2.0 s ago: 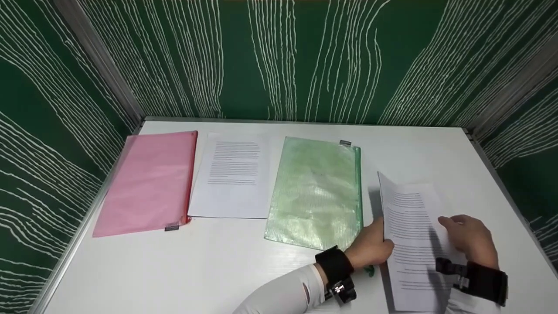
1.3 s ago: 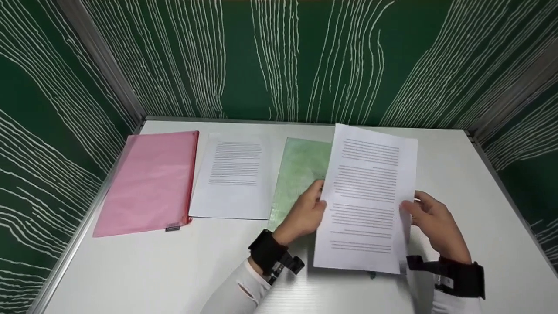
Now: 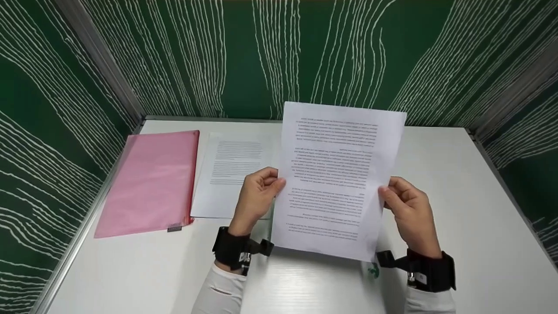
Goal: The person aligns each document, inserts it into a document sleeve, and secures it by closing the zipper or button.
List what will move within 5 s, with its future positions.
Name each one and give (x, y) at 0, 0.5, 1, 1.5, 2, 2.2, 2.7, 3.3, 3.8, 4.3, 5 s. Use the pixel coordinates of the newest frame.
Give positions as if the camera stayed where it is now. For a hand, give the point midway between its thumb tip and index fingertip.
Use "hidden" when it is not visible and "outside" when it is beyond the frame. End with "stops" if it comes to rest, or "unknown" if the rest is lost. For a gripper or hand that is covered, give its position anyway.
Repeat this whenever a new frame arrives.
white printed paper document: (335, 181) (330, 176) (344, 165) (340, 166) (333, 171) (336, 173) (355, 163) (419, 138) (439, 142) (444, 144) (446, 144)
left hand: (298, 178) (294, 175) (302, 182) (299, 183) (297, 182) (300, 181) (307, 181) (338, 201) (375, 226) (380, 238) (375, 236)
right hand: (387, 182) (379, 188) (389, 181) (385, 182) (380, 186) (381, 185) (398, 180) (444, 173) (461, 174) (464, 176) (465, 176)

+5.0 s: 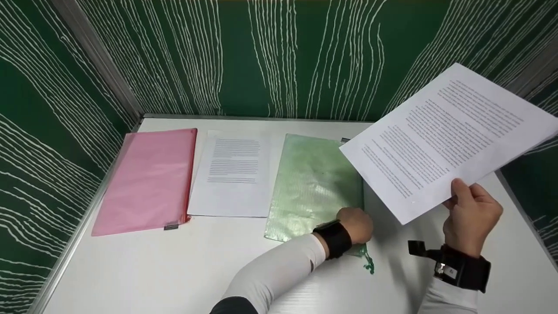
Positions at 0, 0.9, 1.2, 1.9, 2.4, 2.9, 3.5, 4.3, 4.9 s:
white printed paper document: (444, 142) (445, 142) (446, 142) (443, 141) (434, 142) (425, 144) (422, 147) (401, 172) (386, 198)
green translucent zipper document sleeve: (318, 192) (328, 195) (333, 197) (333, 184) (300, 202) (287, 196) (281, 188) (276, 180) (277, 180)
right hand: (463, 175) (464, 175) (465, 174) (464, 173) (454, 174) (449, 181) (449, 179) (451, 181) (438, 192)

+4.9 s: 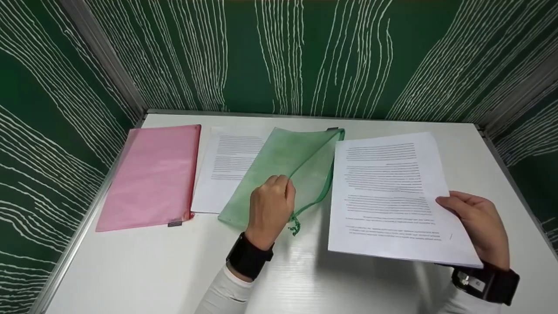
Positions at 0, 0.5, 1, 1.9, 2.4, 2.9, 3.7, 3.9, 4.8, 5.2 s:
white printed paper document: (392, 198) (384, 193) (372, 188) (359, 184) (352, 185) (341, 187) (333, 187) (330, 186) (321, 185) (315, 185)
green translucent zipper document sleeve: (282, 178) (282, 179) (283, 180) (283, 181) (283, 183) (283, 184) (290, 183) stops
left hand: (298, 189) (300, 191) (303, 193) (306, 199) (314, 205) (317, 206) stops
right hand: (446, 192) (436, 191) (422, 187) (417, 186) (405, 184) (387, 187) (378, 191) (376, 193) (369, 197) (366, 199)

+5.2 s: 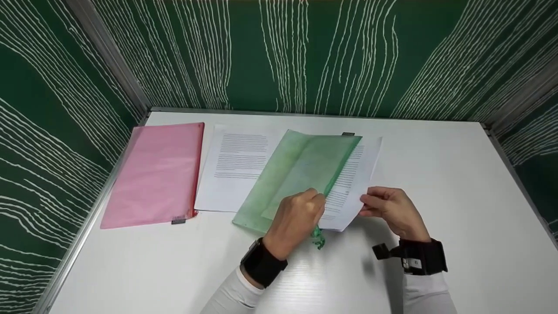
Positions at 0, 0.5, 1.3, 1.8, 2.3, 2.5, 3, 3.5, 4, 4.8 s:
white printed paper document: (319, 183) (317, 183) (313, 184) (311, 185) (311, 185) (312, 186) (311, 187) (309, 186) (306, 185) hidden
green translucent zipper document sleeve: (298, 182) (300, 184) (301, 185) (302, 185) (303, 185) (306, 186) (305, 186) (305, 185) (305, 185) (309, 178)
left hand: (325, 205) (327, 205) (330, 207) (330, 206) (331, 206) (331, 206) (333, 202) (333, 197) (330, 199) (326, 205)
right hand: (370, 198) (367, 200) (361, 202) (360, 202) (357, 205) (358, 205) (360, 207) (356, 203) (335, 225) (336, 210)

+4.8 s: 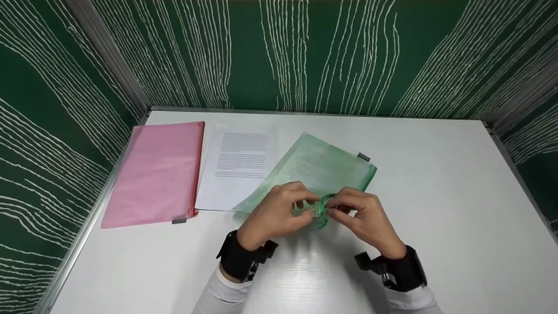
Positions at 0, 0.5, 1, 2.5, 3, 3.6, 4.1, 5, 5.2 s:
right hand: (337, 210) (340, 205) (340, 207) (341, 209) (344, 207) (344, 206) (348, 203) stops

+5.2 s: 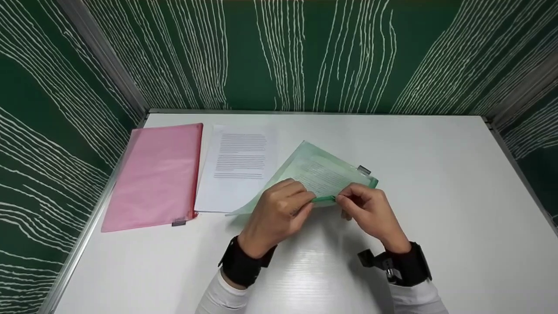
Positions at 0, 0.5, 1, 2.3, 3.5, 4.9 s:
right hand: (349, 200) (351, 198) (352, 198) (360, 193) (367, 191) (371, 190)

